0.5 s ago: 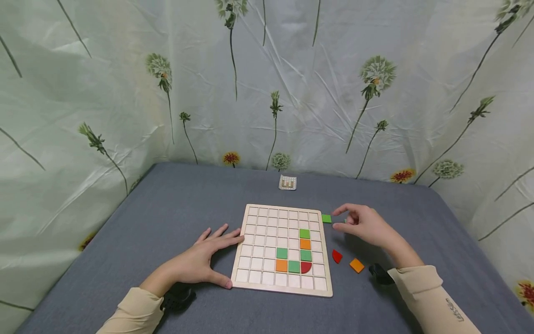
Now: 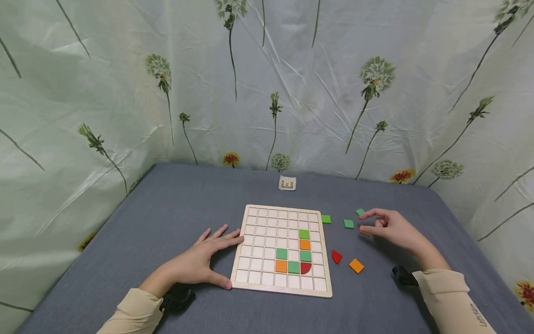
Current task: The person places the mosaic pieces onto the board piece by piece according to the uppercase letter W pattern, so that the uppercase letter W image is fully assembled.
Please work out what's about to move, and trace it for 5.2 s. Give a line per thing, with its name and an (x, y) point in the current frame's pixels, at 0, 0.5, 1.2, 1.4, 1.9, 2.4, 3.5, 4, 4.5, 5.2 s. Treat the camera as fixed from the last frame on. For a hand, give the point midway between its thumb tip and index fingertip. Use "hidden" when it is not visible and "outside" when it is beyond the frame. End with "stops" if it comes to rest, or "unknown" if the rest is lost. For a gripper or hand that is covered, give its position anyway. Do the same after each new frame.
orange square tile: (365, 229) (365, 229) (365, 229) (365, 230) (364, 229) (362, 225) (335, 220) (327, 222) (317, 223) (300, 224)
right hand: (358, 225) (367, 231) (367, 234) (367, 235) (366, 234) (364, 230) (337, 224) (328, 226) (319, 228) (301, 229)

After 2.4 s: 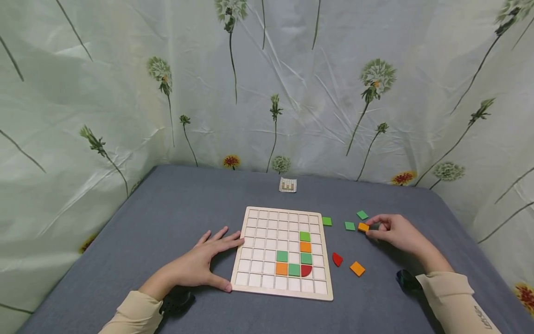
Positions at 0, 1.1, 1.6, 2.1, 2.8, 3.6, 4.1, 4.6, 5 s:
orange square tile: (363, 227) (336, 222) (328, 224) (317, 226) (301, 226) (289, 235) (283, 242) stops
right hand: (365, 232) (338, 226) (329, 228) (319, 230) (302, 231) (289, 239) (283, 247) stops

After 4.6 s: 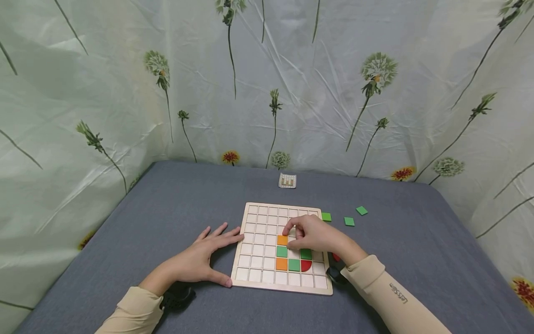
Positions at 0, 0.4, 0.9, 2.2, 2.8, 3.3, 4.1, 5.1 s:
right hand: (284, 245) (284, 244) (283, 244) (318, 215) (341, 216) (349, 223) stops

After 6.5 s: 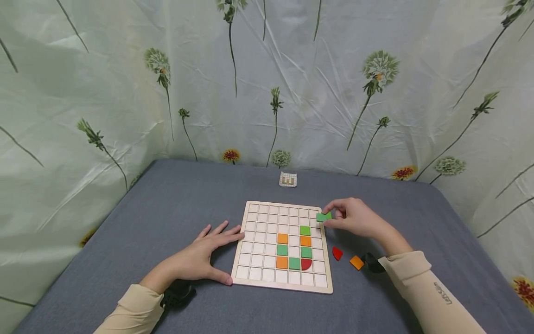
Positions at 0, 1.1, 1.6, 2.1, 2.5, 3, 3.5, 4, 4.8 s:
green square tile: (321, 217) (284, 248) (273, 261) stops
right hand: (322, 222) (285, 254) (273, 266) (269, 269) (268, 269) (269, 266) (269, 266) (269, 266) (276, 262)

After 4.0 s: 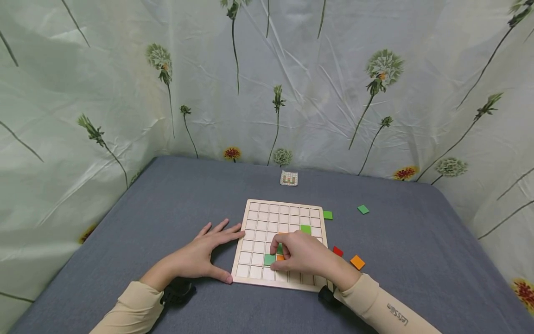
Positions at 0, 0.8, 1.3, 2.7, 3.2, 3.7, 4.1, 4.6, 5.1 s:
red quarter-circle tile: (338, 250) hidden hidden (338, 251) (337, 250) (339, 247) (340, 247) (339, 246) (331, 241)
right hand: (270, 265) (277, 261) (305, 244) (335, 256) (336, 254) (338, 252) (340, 254) (339, 252) (331, 246)

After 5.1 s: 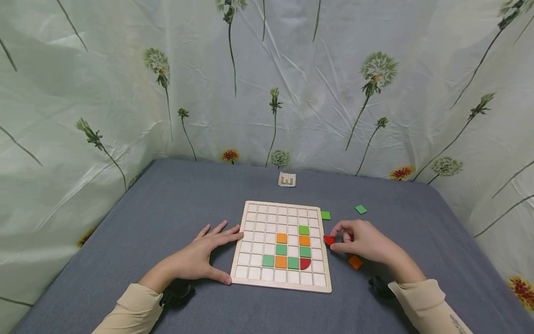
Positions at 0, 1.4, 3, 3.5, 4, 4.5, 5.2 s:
red quarter-circle tile: (329, 240) (269, 251) (256, 258) stops
right hand: (329, 246) (269, 257) (257, 264) stops

